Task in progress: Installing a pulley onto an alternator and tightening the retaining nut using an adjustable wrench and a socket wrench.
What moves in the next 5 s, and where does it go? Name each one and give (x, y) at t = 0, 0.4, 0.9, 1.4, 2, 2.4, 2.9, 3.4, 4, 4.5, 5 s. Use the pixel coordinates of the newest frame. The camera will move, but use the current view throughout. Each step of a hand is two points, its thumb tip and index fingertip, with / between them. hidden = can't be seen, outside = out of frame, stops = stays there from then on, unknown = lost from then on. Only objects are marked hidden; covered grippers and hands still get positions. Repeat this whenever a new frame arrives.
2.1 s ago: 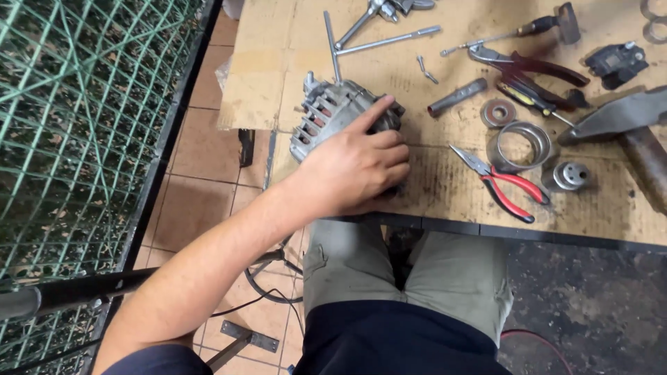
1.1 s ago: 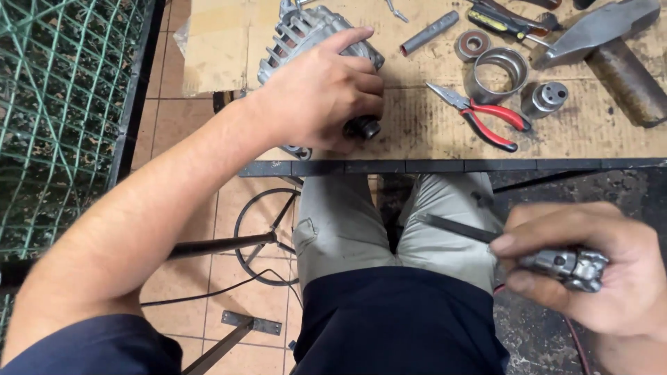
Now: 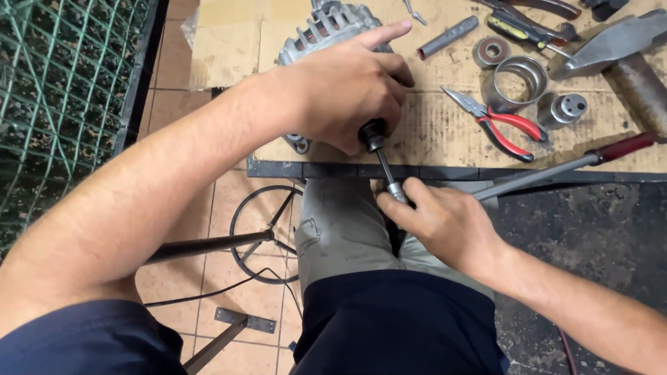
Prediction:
grey alternator with pulley: (339, 58) (337, 63) (338, 64) (338, 59) (331, 68) (340, 58) (334, 67) (340, 63) (365, 30) stops
long socket wrench with red handle: (529, 181) (511, 164) (509, 157) (501, 159) (497, 157) (495, 162) (492, 164) (493, 172) (500, 168) (495, 162) (494, 161)
left hand: (358, 155)/(375, 135) (359, 161)/(373, 141) (359, 164)/(375, 141) (336, 163)/(399, 67) (356, 159)/(321, 84) (355, 148)/(341, 76) (331, 132)/(251, 60) (316, 117)/(282, 60) (335, 83)/(311, 24) (338, 87)/(269, 6) (364, 127)/(370, 120)
right hand: (416, 205)/(383, 195) (395, 185)/(370, 185) (387, 180)/(365, 180) (376, 179)/(355, 175) (380, 173)/(357, 164) (386, 172)/(355, 155) (386, 175)/(360, 162) (380, 174)/(359, 166) (349, 167)/(371, 136) (347, 168)/(373, 132) (362, 165)/(376, 127)

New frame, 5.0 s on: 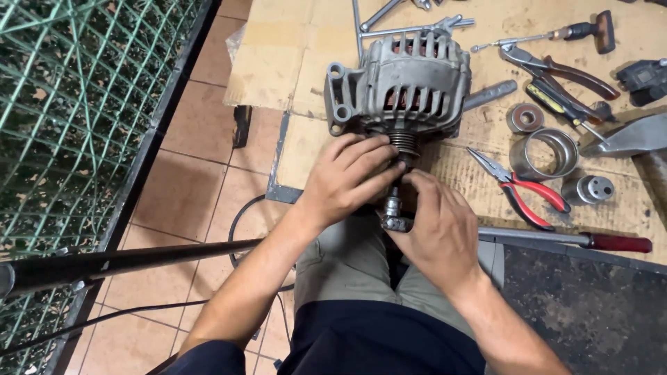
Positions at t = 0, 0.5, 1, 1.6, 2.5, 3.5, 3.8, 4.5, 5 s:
long socket wrench with red handle: (521, 234) (504, 238) stops
large adjustable wrench: outside outside outside outside (558, 68) (432, 136) (465, 107) (526, 154) (547, 237)
left hand: (397, 178)/(403, 171) (388, 173)/(402, 165) (388, 173)/(403, 164) (390, 172)/(403, 166) (395, 174)/(391, 142) (394, 179)/(388, 133) (393, 180)/(388, 132) (395, 187)/(391, 138) (399, 183)/(392, 138)
right hand: (387, 210)/(409, 180) (468, 212)/(493, 150) outside outside outside/(651, 36) (449, 139)/(426, 127) (462, 108)/(482, 54) (604, 155)/(547, 94) (530, 202)/(503, 229)

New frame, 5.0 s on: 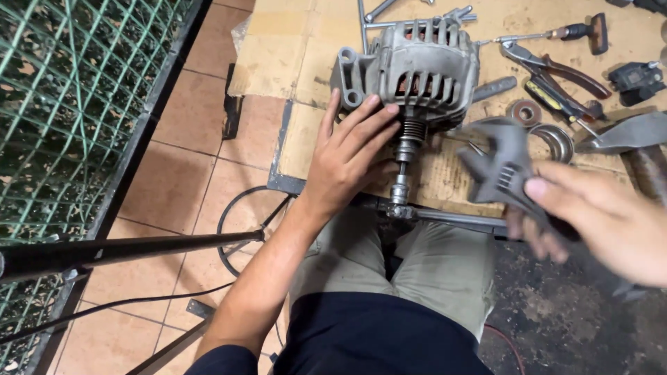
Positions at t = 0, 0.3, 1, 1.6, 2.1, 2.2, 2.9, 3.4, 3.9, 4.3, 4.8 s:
large adjustable wrench: (558, 217) (431, 260) (412, 247) (418, 247) (498, 185) (499, 169) (508, 116) (493, 107) (481, 106) (480, 102) (507, 112)
left hand: (404, 168)/(399, 123) (401, 166)/(398, 126) (400, 166)/(397, 129) (400, 163)/(397, 130) (400, 152)/(402, 127) (406, 165)/(401, 128) (401, 141)/(406, 120) (409, 154)/(404, 121) (415, 173)/(408, 118) (409, 165)/(406, 120) (409, 167)/(403, 128)
right hand: (530, 188)/(502, 215) (431, 228)/(412, 243) (393, 231)/(393, 234) (409, 237)/(400, 218) (478, 188)/(477, 173) (466, 182)/(489, 161) (481, 129)/(470, 137) (453, 146)/(457, 154) (458, 156)/(449, 145) (454, 156)/(441, 134) (450, 139)/(454, 138)

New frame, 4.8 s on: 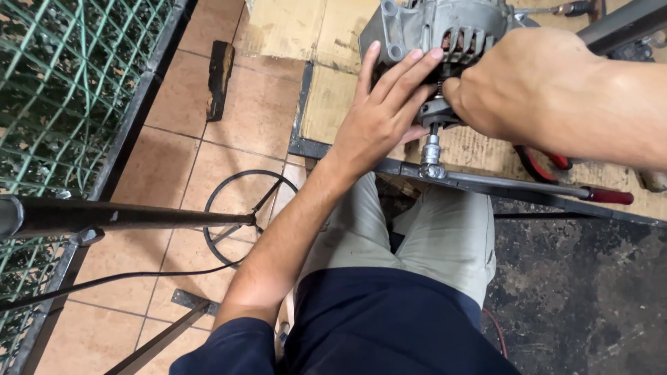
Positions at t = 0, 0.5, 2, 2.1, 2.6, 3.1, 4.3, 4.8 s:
large adjustable wrench: (542, 65) (545, 64) (565, 94) (562, 97) (560, 110) (537, 132) (551, 107) (557, 104)
left hand: (427, 131)/(429, 88) (427, 135)/(433, 84) (430, 125)/(433, 81) (431, 123)/(431, 82) (425, 118)/(451, 36) (416, 116)/(435, 34) (415, 127)/(450, 45) (416, 130)/(453, 46)
right hand: (484, 93)/(483, 94) (470, 96)/(495, 91) (501, 110)/(502, 106) (488, 117)/(502, 111) (469, 135)/(499, 124) (466, 131)/(465, 112) (504, 123)/(529, 107) (565, 92)/(529, 75)

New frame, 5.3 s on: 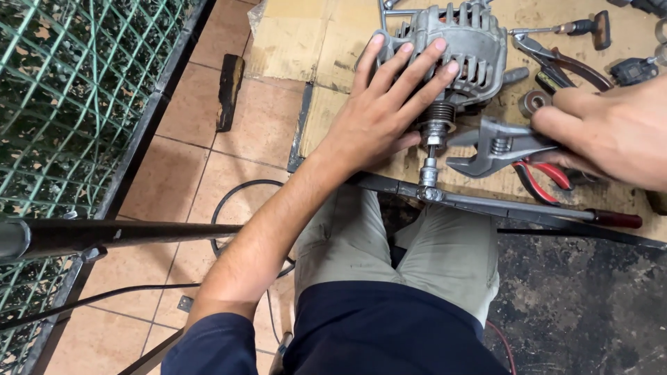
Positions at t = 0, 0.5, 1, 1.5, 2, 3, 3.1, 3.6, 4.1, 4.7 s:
large adjustable wrench: (558, 141) (544, 143) (545, 150) (530, 159) (521, 163) (557, 161) (553, 175) (514, 206) (510, 211) (510, 210)
left hand: (414, 139)/(451, 68) (411, 139)/(451, 67) (407, 136)/(446, 68) (408, 141)/(445, 66) (406, 136)/(446, 68) (413, 140)/(462, 82) (418, 123)/(459, 90) (435, 118)/(444, 135) stops
right hand: (536, 157)/(550, 126) (565, 136)/(525, 118) (556, 153)/(512, 146) (488, 161)/(489, 153) (482, 170)/(477, 153) (522, 178)/(539, 151) (518, 180)/(529, 166) (475, 216)/(501, 205) (483, 218)/(495, 203) (485, 217)/(500, 205)

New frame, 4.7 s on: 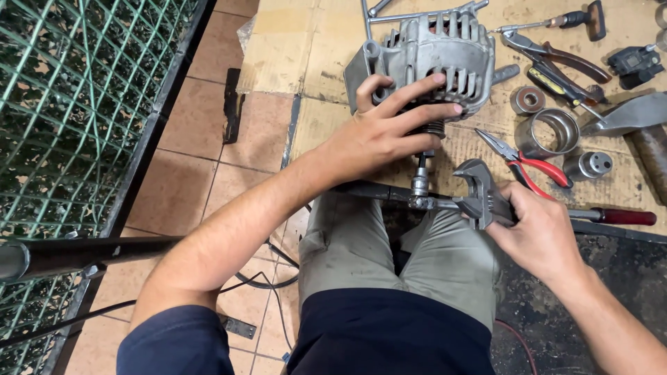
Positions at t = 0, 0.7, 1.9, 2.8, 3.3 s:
grey alternator with pulley: (440, 65) (438, 65) (439, 65) (422, 53) (436, 50)
large adjustable wrench: (511, 211) (511, 212) (581, 146) (488, 84) (487, 74)
left hand: (425, 129)/(430, 144) (407, 134)/(440, 143) (416, 130)/(423, 121) (430, 150)/(419, 113) (425, 122)/(424, 101)
right hand: (485, 220)/(500, 207) (475, 221)/(496, 204) (545, 188)/(554, 145) (487, 112)/(501, 148) (457, 130)/(460, 135)

